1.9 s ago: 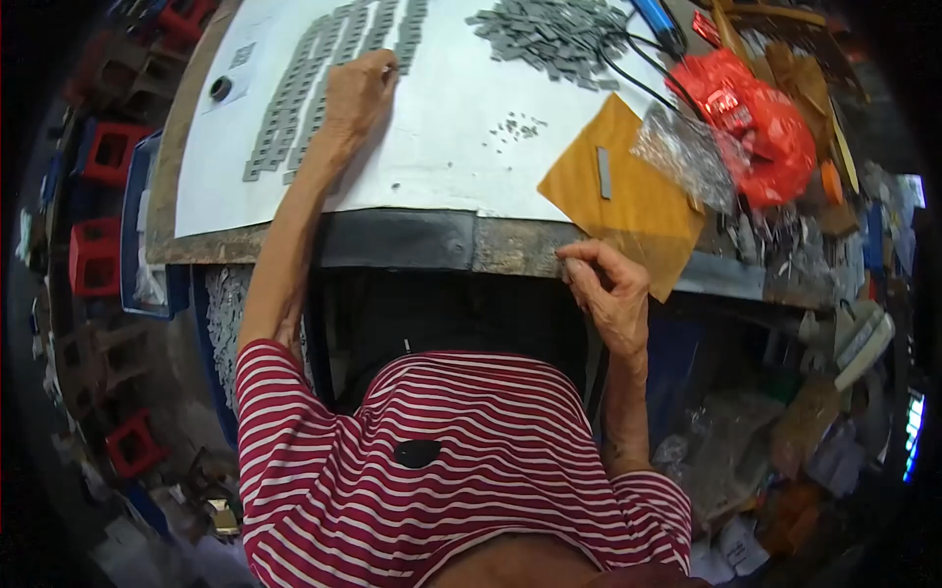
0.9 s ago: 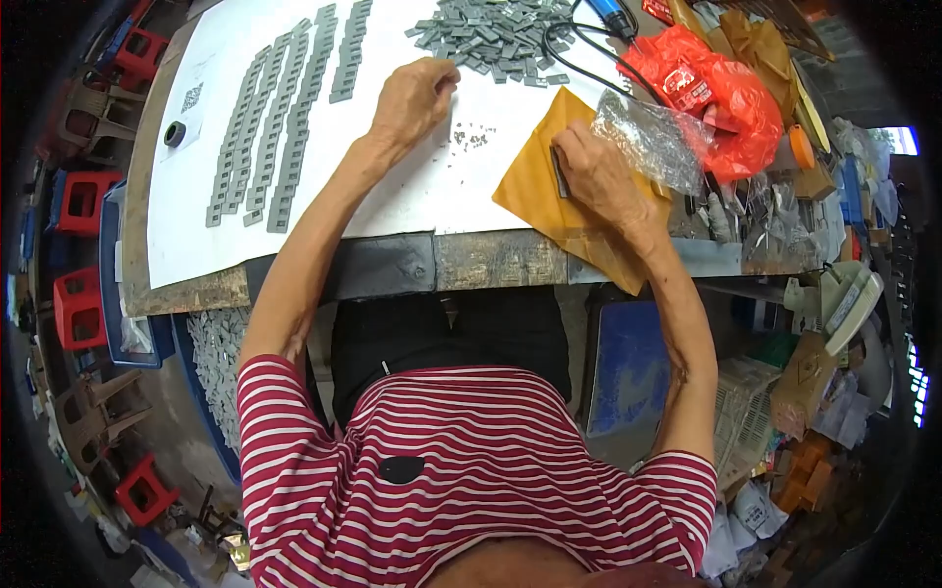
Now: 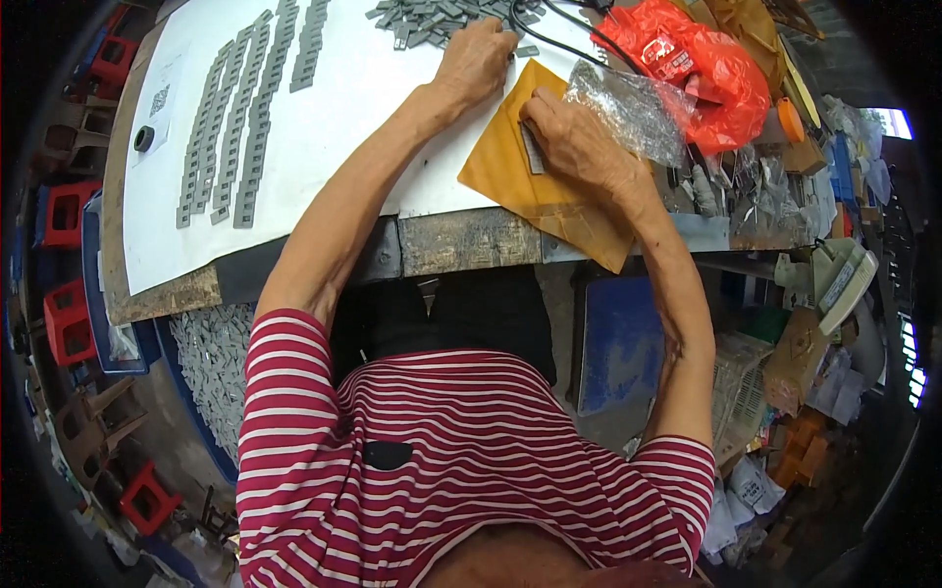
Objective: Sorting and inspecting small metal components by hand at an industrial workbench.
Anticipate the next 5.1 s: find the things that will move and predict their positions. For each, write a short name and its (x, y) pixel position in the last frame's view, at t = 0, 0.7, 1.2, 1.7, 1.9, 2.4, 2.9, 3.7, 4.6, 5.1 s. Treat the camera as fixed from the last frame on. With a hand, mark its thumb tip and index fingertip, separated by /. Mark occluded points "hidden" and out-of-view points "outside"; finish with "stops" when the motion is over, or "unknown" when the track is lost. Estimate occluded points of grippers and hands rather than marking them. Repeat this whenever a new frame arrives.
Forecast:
small grey rectangular piece: hidden (485, 69) (452, 145) (469, 178) (468, 182) (456, 190) (455, 195) (455, 206) (356, 133) (320, 112)
left hand: (504, 54)/(509, 49) (488, 67)/(477, 59) (458, 144)/(459, 135) (470, 184)/(479, 164) (469, 191)/(479, 168) (458, 196)/(470, 172) (456, 198)/(468, 180) (453, 202)/(464, 189) (362, 135)/(360, 122) (320, 115)/(315, 104)
right hand: (542, 123)/(538, 116) (538, 122)/(541, 115) (550, 105)/(553, 117) (544, 136)/(538, 142) (530, 149)/(524, 152) (488, 181)/(487, 178) (484, 195)/(484, 187) (472, 200)/(474, 194) (472, 162)/(464, 166) (500, 213)/(490, 211)

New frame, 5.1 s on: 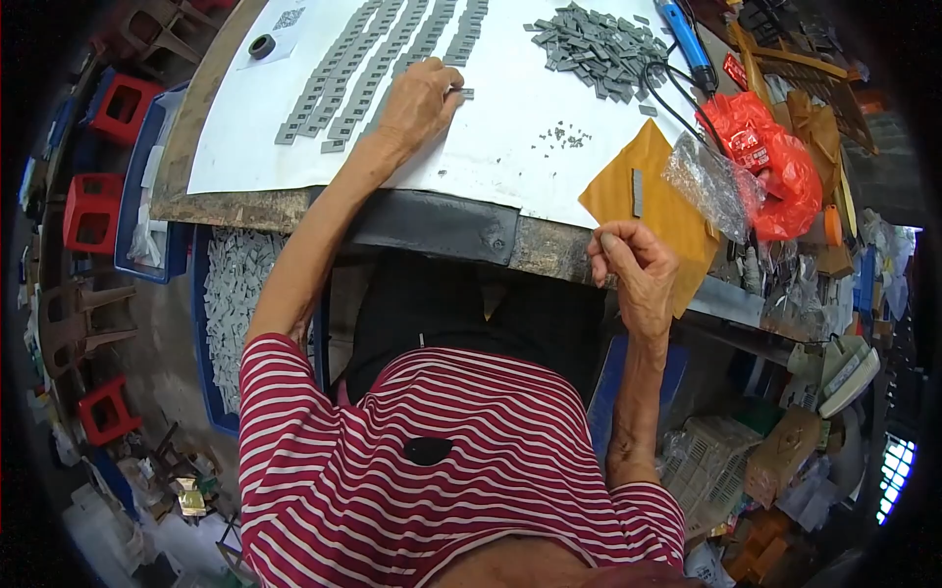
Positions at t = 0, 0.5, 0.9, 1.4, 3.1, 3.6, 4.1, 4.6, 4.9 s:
small grey rectangular piece: (464, 93) (454, 78) (456, 67) hidden (453, 68) stops
small grey rectangular piece: (648, 110) (648, 110) (648, 110) (648, 110) (648, 115) (611, 175) (594, 215) stops
left hand: (458, 95)/(456, 84) (446, 79)/(447, 71) (440, 68)/(444, 62) (473, 96)/(481, 90) (644, 111)/(643, 103) (606, 174)/(606, 167) (586, 207)/(592, 202) (586, 211)/(595, 213) (585, 210)/(596, 212)
right hand: (609, 237)/(600, 233) (647, 268)/(639, 261) (670, 225)/(660, 229) (648, 175)/(645, 169) (679, 185)/(675, 181) (657, 209)/(652, 198) (609, 219)/(606, 212) (604, 222)/(601, 217) (602, 219)/(600, 218)

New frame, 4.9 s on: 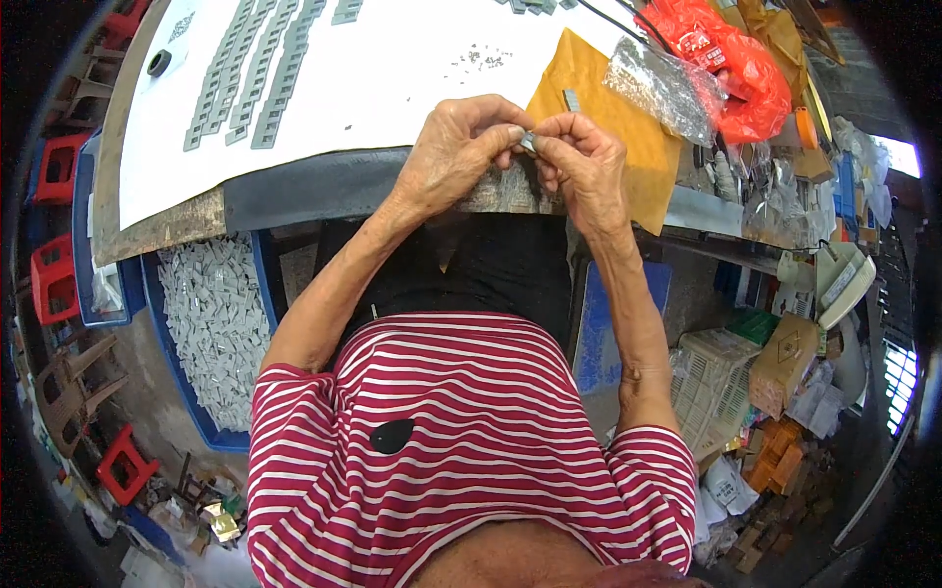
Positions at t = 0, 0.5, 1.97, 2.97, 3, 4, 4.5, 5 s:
small grey rectangular piece: (527, 141) (489, 107) (341, 27) stops
left hand: (515, 132)/(528, 132) (479, 113)/(486, 92) (335, 30)/(338, 23) (534, 122)/(546, 110) (535, 123)/(546, 110) (527, 62)/(541, 54) outside outside
right hand: (538, 139)/(536, 138) (515, 103)/(508, 101) (607, 178)/(612, 162) (590, 128)/(592, 119) (594, 117)/(596, 109) (588, 83)/(585, 76) (591, 85)/(587, 78) (589, 77)/(590, 70)

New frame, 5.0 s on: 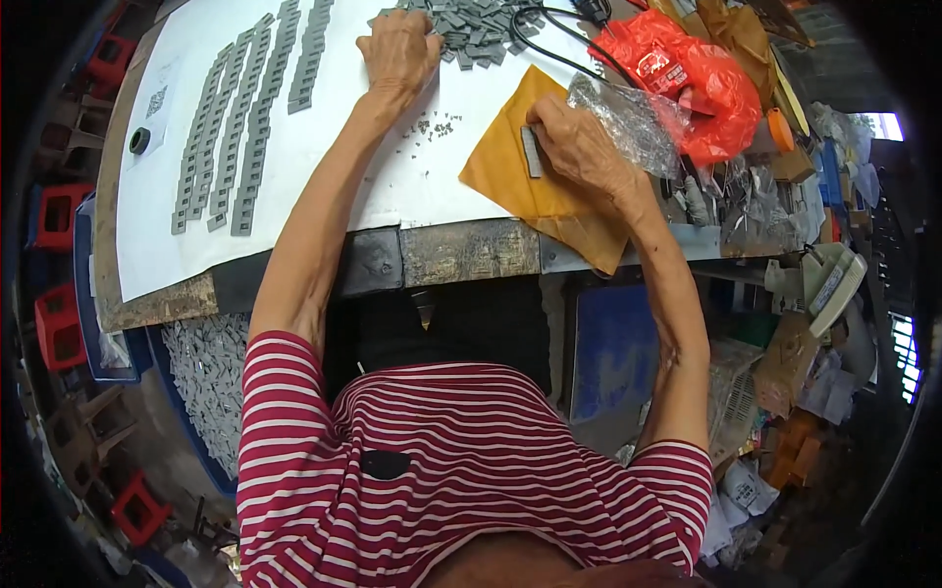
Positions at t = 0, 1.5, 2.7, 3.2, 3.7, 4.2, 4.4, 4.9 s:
small grey rectangular piece: hidden (433, 159) (477, 182) (465, 189) (449, 208) (437, 222) (437, 218) (424, 214)
left hand: (436, 39)/(424, 29) (427, 176)/(417, 160) (465, 194)/(462, 181) (459, 199)/(467, 177) (437, 197)/(442, 192) (419, 208)/(427, 211) (417, 208)/(424, 212) (406, 207)/(412, 210)
right hand: (545, 124)/(545, 117) (542, 124)/(546, 123) (529, 161)/(522, 161) (491, 184)/(485, 177) (482, 200)/(475, 189) (456, 222)/(452, 212) (451, 216)/(448, 207) (437, 213)/(435, 205)

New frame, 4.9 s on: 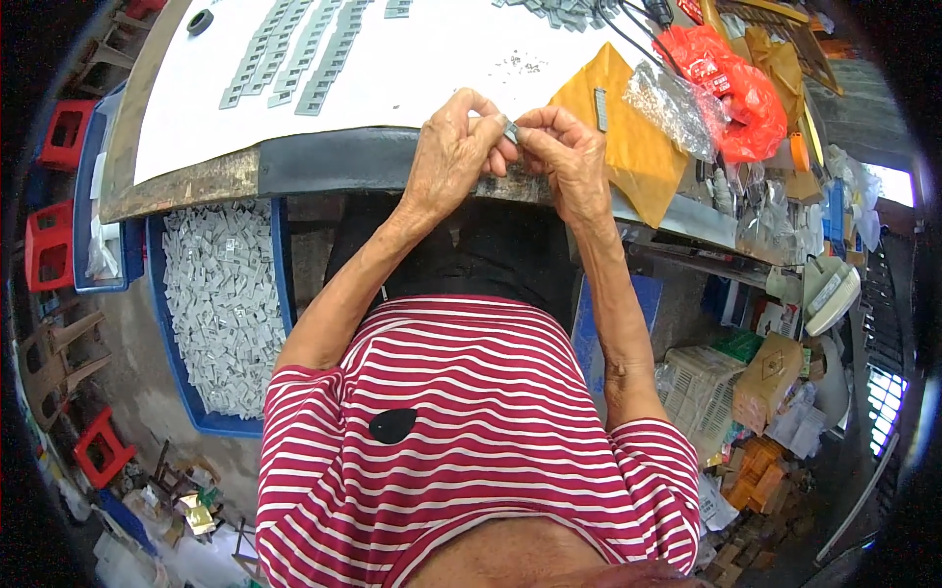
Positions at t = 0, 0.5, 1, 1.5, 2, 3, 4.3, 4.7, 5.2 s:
small grey rectangular piece: (511, 131) (513, 123) (479, 83) (408, 39) (397, 39) (390, 22) stops
left hand: (500, 118)/(499, 125) (505, 123)/(509, 111) (473, 91)/(470, 75) (403, 45)/(399, 33) (387, 43)/(384, 33) (382, 25)/(385, 17) (452, 51)/(456, 44) (467, 56)/(470, 50) (462, 56)/(469, 54)
right hand: (523, 133)/(520, 127) (533, 124)/(525, 118) (548, 106)/(534, 104) (578, 177)/(568, 171) (568, 202)/(558, 197) (631, 118)/(623, 114) (612, 94)/(614, 93) stops

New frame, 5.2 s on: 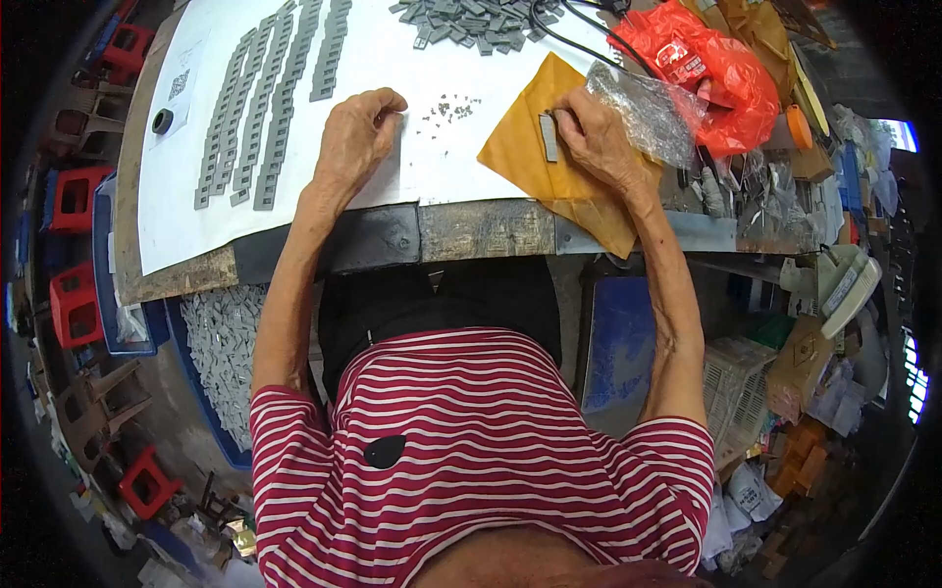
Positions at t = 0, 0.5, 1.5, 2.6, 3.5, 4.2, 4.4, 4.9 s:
small grey rectangular piece: hidden hidden (432, 61) (490, 155) (481, 150) (481, 152) (483, 157) (480, 160)
left hand: (392, 115)/(401, 109) (405, 104)/(413, 96) (423, 72)/(429, 53) (475, 142)/(478, 144) (467, 135)/(468, 141) (467, 141)/(467, 146) (468, 146)/(472, 145) (470, 167)/(477, 143)
right hand: (563, 112)/(565, 110) (573, 108)/(574, 107) (576, 136)/(571, 139) (508, 154)/(504, 163) (496, 155)/(494, 168) (495, 155)/(489, 158) (493, 156)/(490, 162) (493, 156)/(492, 167)

